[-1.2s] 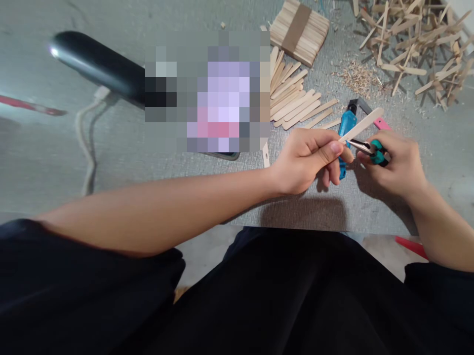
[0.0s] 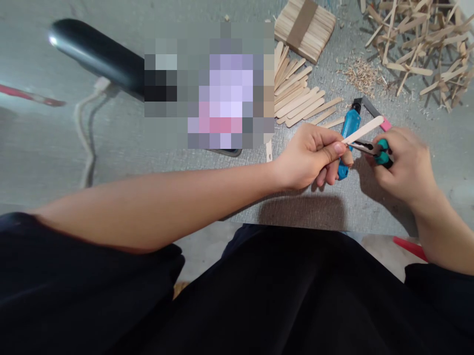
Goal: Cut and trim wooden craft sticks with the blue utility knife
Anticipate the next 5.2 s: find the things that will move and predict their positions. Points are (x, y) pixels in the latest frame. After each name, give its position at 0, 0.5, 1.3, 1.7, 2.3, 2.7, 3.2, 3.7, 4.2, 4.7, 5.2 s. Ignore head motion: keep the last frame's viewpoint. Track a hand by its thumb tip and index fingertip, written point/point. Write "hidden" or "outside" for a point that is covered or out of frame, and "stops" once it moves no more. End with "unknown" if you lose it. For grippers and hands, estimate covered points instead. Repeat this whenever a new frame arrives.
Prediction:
wooden craft stick: (355, 135) (353, 133) (357, 133) (358, 136) (358, 133) (355, 128) (357, 124) (354, 121) stops
left hand: (371, 140)/(348, 165) (369, 140)/(346, 165) (370, 140)/(347, 162) (372, 144)/(347, 166) (364, 144)/(349, 164) (366, 134)/(348, 160) (369, 131)/(349, 157) (363, 130)/(346, 153) (350, 137)/(336, 163) stops
right hand: (371, 161)/(374, 157) (367, 166)/(379, 171) (381, 164)/(387, 161) (370, 169)/(386, 172) (375, 169)/(387, 171) (389, 149)/(388, 145) (379, 155)/(372, 142) (374, 159)/(373, 155) (367, 164)/(369, 163) (368, 158)/(368, 156) (366, 162)/(369, 162)

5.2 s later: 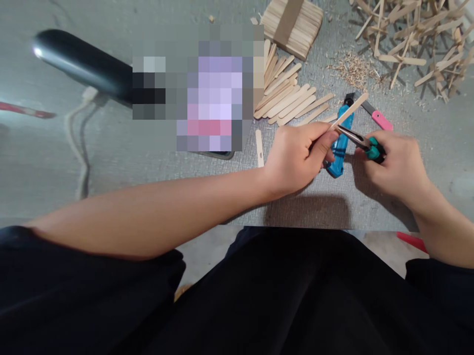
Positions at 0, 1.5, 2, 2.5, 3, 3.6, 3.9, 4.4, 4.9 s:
wooden craft stick: (343, 117) (339, 111) (357, 142) (354, 142) (356, 149) (355, 150) (357, 152) stops
green-handled needle-nose pliers: (369, 147) (382, 145) (374, 143) (379, 150) (381, 154) (382, 156) (382, 155) (381, 155) (381, 161)
left hand: (341, 130)/(329, 158) (345, 127)/(343, 146) (362, 139)/(344, 153) (352, 127)/(334, 157) (360, 135)/(340, 159) (363, 137)/(342, 162) (362, 138)/(342, 162) (362, 144)/(342, 165) (353, 146)/(339, 168)
right hand: (362, 158)/(365, 158) (367, 153)/(379, 158) (364, 153)/(370, 156) (372, 159)/(371, 159) (373, 164)/(362, 162) (372, 166)/(358, 160) (372, 167)/(359, 161) (369, 168)/(354, 160) (366, 171)/(366, 172)

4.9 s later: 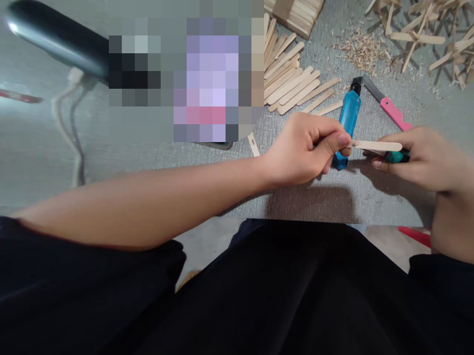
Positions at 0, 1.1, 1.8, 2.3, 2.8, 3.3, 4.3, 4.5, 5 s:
wooden craft stick: (364, 145) (355, 128) (368, 134) (368, 141) (367, 155) (360, 152) (367, 123) (366, 119) (355, 103)
green-handled needle-nose pliers: (389, 154) (389, 150) (387, 141) (387, 143) (386, 155) (386, 159) (385, 138) (385, 134) (380, 134)
left hand: (360, 136)/(344, 160) (373, 124)/(328, 159) (376, 120)/(346, 144) (379, 128)/(347, 147) (370, 147)/(341, 163) (364, 143)/(337, 156) (370, 106)/(342, 140) (362, 104)/(342, 140) (363, 118)/(341, 141)
right hand: (372, 164)/(372, 165) (367, 158)/(378, 160) (376, 153)/(372, 151) (374, 155)/(366, 152) (371, 168)/(376, 173) (368, 170)/(383, 177) (375, 145)/(377, 144) (375, 143)/(377, 142) (371, 143)/(374, 140)

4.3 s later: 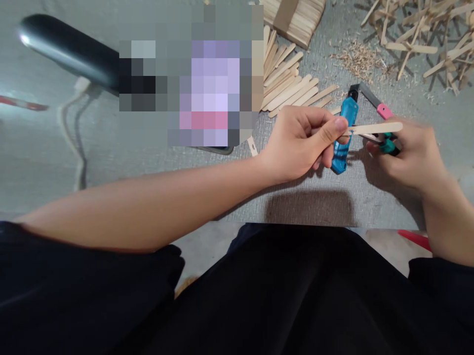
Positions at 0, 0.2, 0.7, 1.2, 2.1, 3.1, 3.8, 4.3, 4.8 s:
wooden craft stick: (363, 129) (362, 125) (352, 110) (344, 122) (344, 144) (354, 157) (355, 165) (355, 165) (356, 159)
green-handled needle-nose pliers: (382, 142) (382, 139) (377, 138) (376, 139) (373, 145) (376, 152) (375, 158) (376, 163) (376, 163)
left hand: (365, 113)/(340, 145) (358, 111)/(340, 145) (359, 124)/(339, 146) (366, 133)/(337, 143) (354, 147)/(349, 125) (362, 166)/(338, 150) (366, 166)/(346, 162) (361, 164)/(336, 160) (356, 159)/(344, 157)
right hand: (372, 149)/(374, 148) (373, 147)/(374, 146) (369, 147)/(372, 144) (371, 149)/(371, 142) (368, 155)/(368, 151) (364, 164)/(365, 161) (367, 172)/(364, 169) (367, 176)/(364, 177) (369, 175)/(371, 179)

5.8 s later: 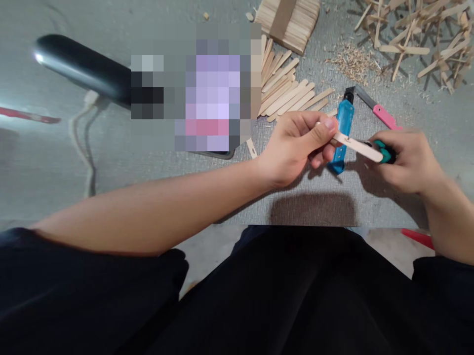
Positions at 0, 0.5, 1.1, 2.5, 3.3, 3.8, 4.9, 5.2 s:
wooden craft stick: (350, 142) (343, 108) (334, 103) (333, 120) (352, 139) (348, 138) (342, 125) (342, 126)
green-handled needle-nose pliers: (380, 151) (393, 121) (394, 123) hidden (412, 129) (407, 137) (380, 134) (380, 136)
left hand: (353, 111)/(327, 145) (329, 80)/(323, 124) (329, 86)/(318, 121) (328, 102)/(321, 132) (351, 133)/(345, 144) (340, 143)/(345, 140) (345, 127)/(341, 126) (345, 130)/(342, 127)
right hand: (370, 165)/(380, 165) (380, 139)/(392, 139) (383, 136)/(387, 130) unknown

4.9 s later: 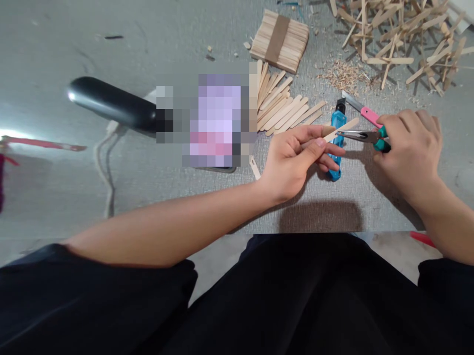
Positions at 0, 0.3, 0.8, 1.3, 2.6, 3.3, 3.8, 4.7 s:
wooden craft stick: (335, 134) (335, 135) (341, 134) (340, 132) (338, 127) (337, 132) (334, 133) (373, 170)
green-handled needle-nose pliers: (375, 138) (375, 140) (373, 150) (372, 150) (375, 141) stops
left hand: (336, 137)/(335, 135) (337, 139)/(336, 136) (329, 147)/(338, 138) (331, 148)/(340, 142) (336, 136)/(335, 137) (340, 150)/(339, 137) (339, 143)/(337, 143) (352, 187)/(351, 189)
right hand: (382, 139)/(371, 131) (384, 143)/(371, 135) (371, 161)/(371, 159) (363, 162)/(374, 167) (375, 148)/(371, 139) (381, 145)/(374, 137) (364, 152)/(372, 156) (371, 134)/(376, 134)

